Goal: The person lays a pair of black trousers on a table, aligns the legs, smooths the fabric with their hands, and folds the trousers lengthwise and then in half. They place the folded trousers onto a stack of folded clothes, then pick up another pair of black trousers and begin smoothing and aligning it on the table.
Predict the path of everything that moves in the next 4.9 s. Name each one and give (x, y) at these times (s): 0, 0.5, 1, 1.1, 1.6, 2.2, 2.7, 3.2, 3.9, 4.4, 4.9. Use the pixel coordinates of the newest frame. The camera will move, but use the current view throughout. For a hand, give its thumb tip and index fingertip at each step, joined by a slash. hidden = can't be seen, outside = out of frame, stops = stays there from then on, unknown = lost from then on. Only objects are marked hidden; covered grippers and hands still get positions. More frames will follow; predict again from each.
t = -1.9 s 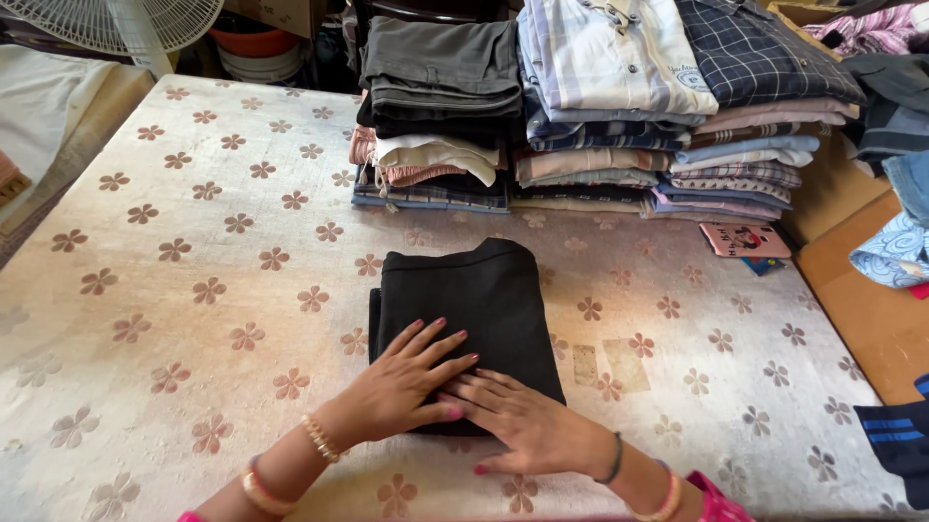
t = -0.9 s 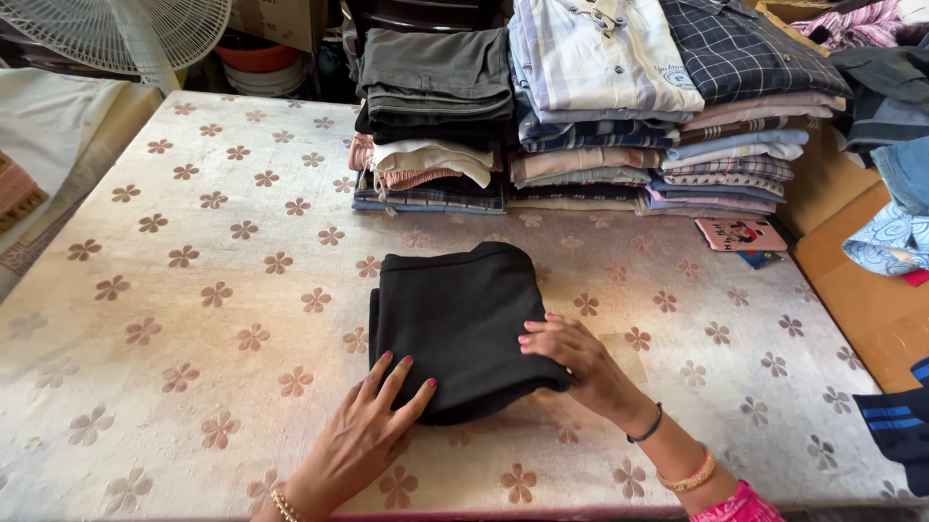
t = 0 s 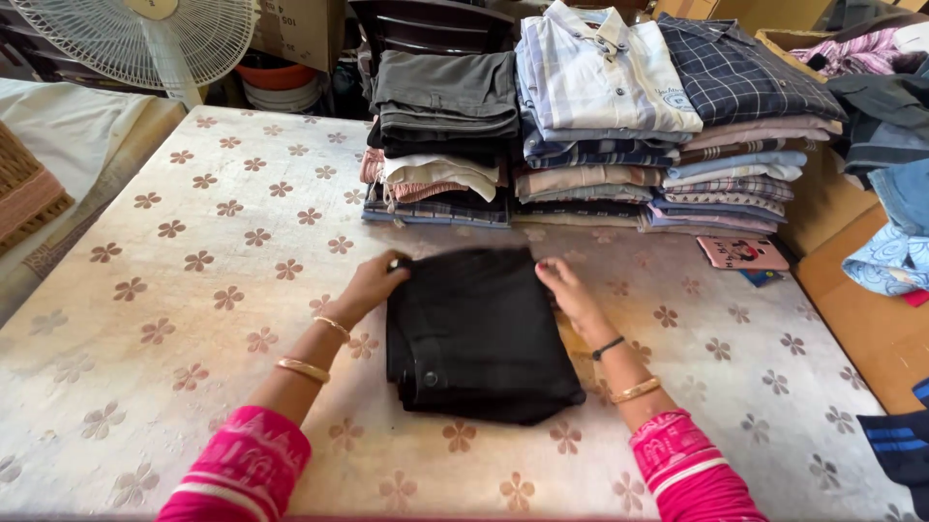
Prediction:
black trousers with waist button: (479, 334) (478, 336) (497, 322) (498, 325) (508, 307) (517, 297) (514, 118) (443, 81) (434, 73) stops
left hand: (408, 267)/(409, 259) (451, 281)/(438, 256) (457, 289)/(454, 270) (454, 291)/(451, 269) (458, 274)/(453, 255) (482, 273)/(485, 244) (445, 123)/(435, 85) (393, 83)/(372, 74) (446, 109)/(437, 92) (519, 325)/(514, 281) (472, 301)/(478, 258)
right hand: (540, 267)/(542, 262) (522, 313)/(528, 259) (559, 294)/(568, 253) (568, 322)/(563, 269) (598, 272)/(612, 256) (547, 342)/(590, 291) (571, 170)/(579, 121) (493, 92)/(487, 72) (492, 141)/(495, 131) (521, 289)/(538, 299) (545, 286)/(556, 295)

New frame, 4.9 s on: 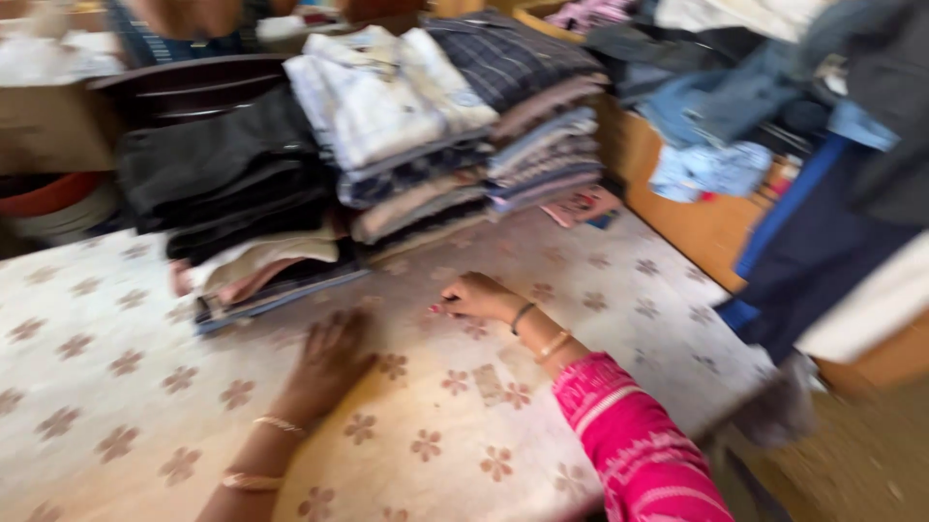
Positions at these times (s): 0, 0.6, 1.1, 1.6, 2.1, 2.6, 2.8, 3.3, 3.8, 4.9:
black dress trousers: (888, 109) (888, 109) (888, 109) (888, 109) (888, 109) (888, 109) (888, 109) (888, 109) (888, 109) outside
blue denim jeans: (726, 99) (726, 99) (726, 99) (726, 99) (728, 95) (730, 95) (727, 94) (729, 104) (735, 125) (737, 131)
left hand: (373, 360)/(361, 314) (359, 348)/(339, 306) (356, 345)/(336, 304) (357, 351)/(336, 308) (358, 351)/(337, 309) (359, 347)/(337, 305) (360, 346)/(338, 306) (356, 345)/(335, 306) (350, 346)/(331, 304) (362, 340)/(343, 299)
right hand: (439, 310)/(454, 313) (523, 298)/(533, 296) (633, 217)/(636, 218) (723, 158)/(751, 110) (720, 140)/(748, 113) (742, 121)/(759, 125) (759, 117)/(769, 128) (747, 151)/(757, 167) (745, 204)/(756, 209) outside

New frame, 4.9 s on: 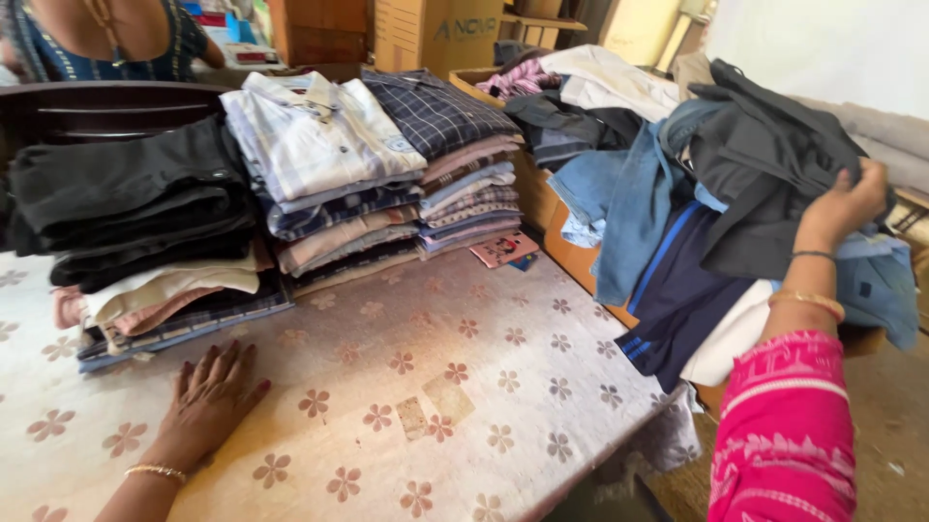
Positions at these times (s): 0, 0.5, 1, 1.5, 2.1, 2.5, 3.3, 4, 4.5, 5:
black dress trousers: (784, 171) (640, 295) (285, 485) (325, 377) (407, 344) (365, 373) (306, 400) (338, 416) (344, 406) (343, 415)
left hand: (264, 386)/(246, 341) (257, 391)/(245, 349) (315, 455)/(336, 404) (252, 431)/(275, 412) (310, 406)/(312, 401) (398, 454)/(376, 385) (134, 320)/(109, 311) (272, 444)/(281, 381) (229, 425)/(221, 426) (266, 438)/(258, 426)
right hand: (838, 172)/(851, 163) (557, 214)/(557, 190) (288, 407)/(287, 394) (419, 240)/(412, 235) (444, 201)/(432, 185) (378, 247)/(374, 238) (412, 275)/(416, 261) (407, 259)/(402, 250) (401, 265)/(402, 252) (390, 270)/(383, 276)

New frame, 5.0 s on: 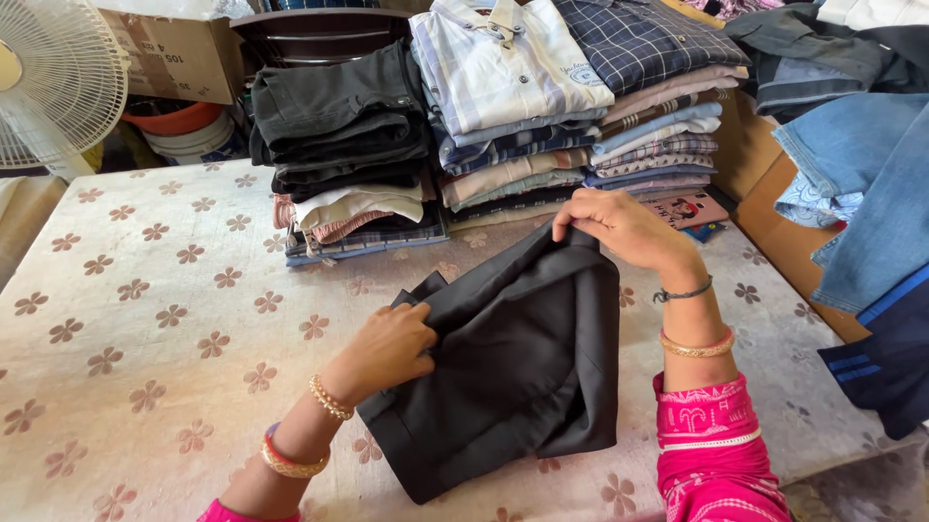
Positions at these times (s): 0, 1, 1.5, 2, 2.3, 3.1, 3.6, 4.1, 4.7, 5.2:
black dress trousers: (501, 362) (248, 352) (302, 347) (264, 328) (312, 313) (421, 353) (425, 350) (421, 327) (409, 323) (422, 325)
left hand: (429, 363)/(423, 351) outside outside outside outside (200, 268)/(194, 273) (223, 339)/(194, 312) (208, 302)/(173, 272) (199, 349)/(150, 357) (196, 432)/(144, 423)
right hand: (568, 228)/(560, 233) (439, 392)/(449, 376) (577, 274)/(577, 253) (534, 234)/(527, 224) (626, 164)/(621, 160) (646, 222)/(640, 216) (640, 272)/(644, 251) (649, 250)/(663, 228) (676, 214)/(682, 204) (653, 231)/(672, 211)

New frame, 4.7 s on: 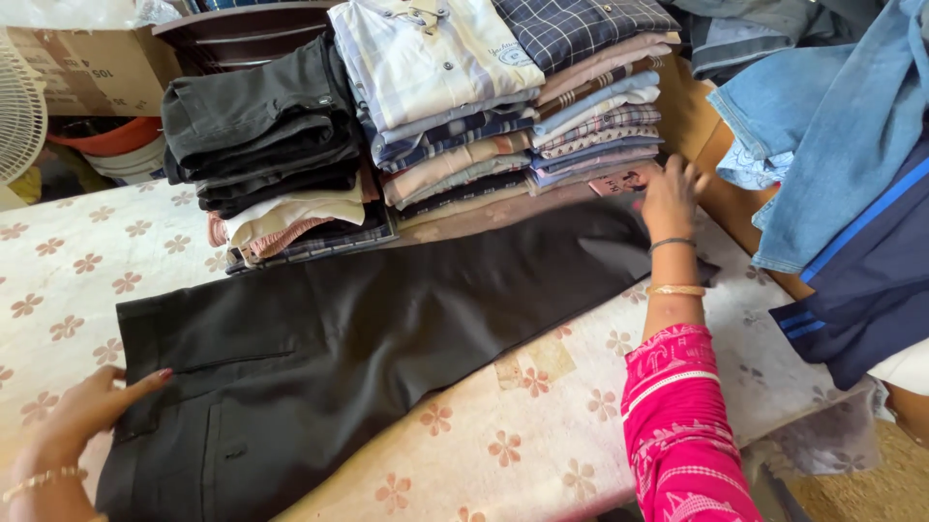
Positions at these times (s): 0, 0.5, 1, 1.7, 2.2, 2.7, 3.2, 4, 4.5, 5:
black dress trousers: (385, 326) (397, 327) (403, 325) (362, 348) (403, 348) (395, 352) (403, 352) (384, 357) (391, 350) (395, 349)
left hand: (170, 377)/(120, 390) (170, 463)/(115, 460) (197, 452)/(140, 423) (80, 455)/(71, 463) (144, 384)/(78, 370) (152, 345)/(145, 321) (164, 362)/(160, 343) (150, 338)/(91, 327) (159, 340)/(90, 330) (168, 337)/(93, 345)
right hand: (640, 189)/(645, 179) (621, 208)/(637, 187) (636, 227)/(680, 190) (666, 203)/(684, 185) (632, 226)/(651, 207) (617, 222)/(617, 219) (604, 245)/(609, 231) (631, 225)/(631, 215) (649, 223)/(670, 203) (612, 261)/(611, 225)

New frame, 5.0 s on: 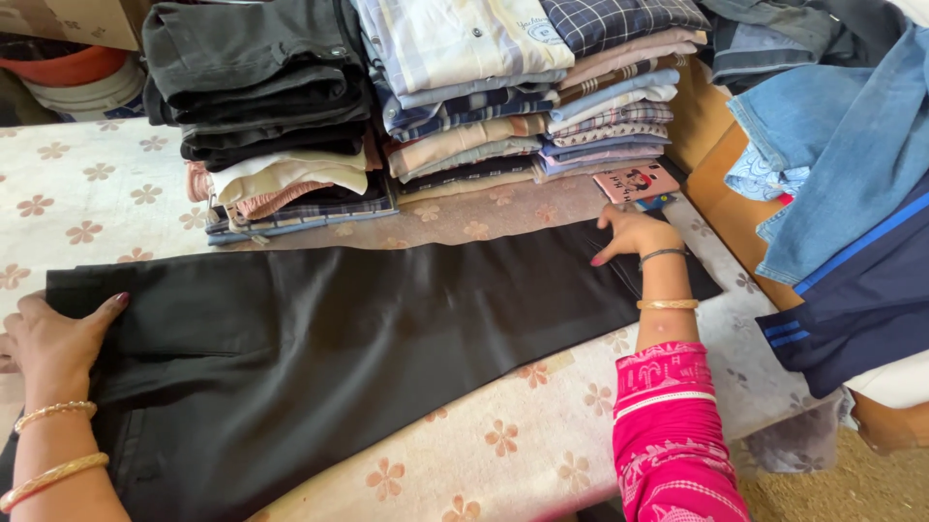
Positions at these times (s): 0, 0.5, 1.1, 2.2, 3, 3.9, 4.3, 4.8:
black dress trousers: (377, 334) (371, 338) (383, 340) (398, 312) (394, 307) (365, 278) (365, 282) (375, 279)
left hand: (124, 303)/(33, 307) (117, 305)/(75, 317) (92, 286)/(48, 305) (280, 324)/(261, 280) (163, 286)/(134, 249) (31, 452)/(1, 426) outside/(8, 472) outside/(7, 494)
right hand: (605, 261)/(606, 224) (659, 206)/(684, 212) (667, 211)/(686, 210) (532, 217)/(548, 220) (527, 215)/(542, 217) (275, 336)/(242, 307) (273, 331)/(241, 322) (280, 330)/(248, 323)

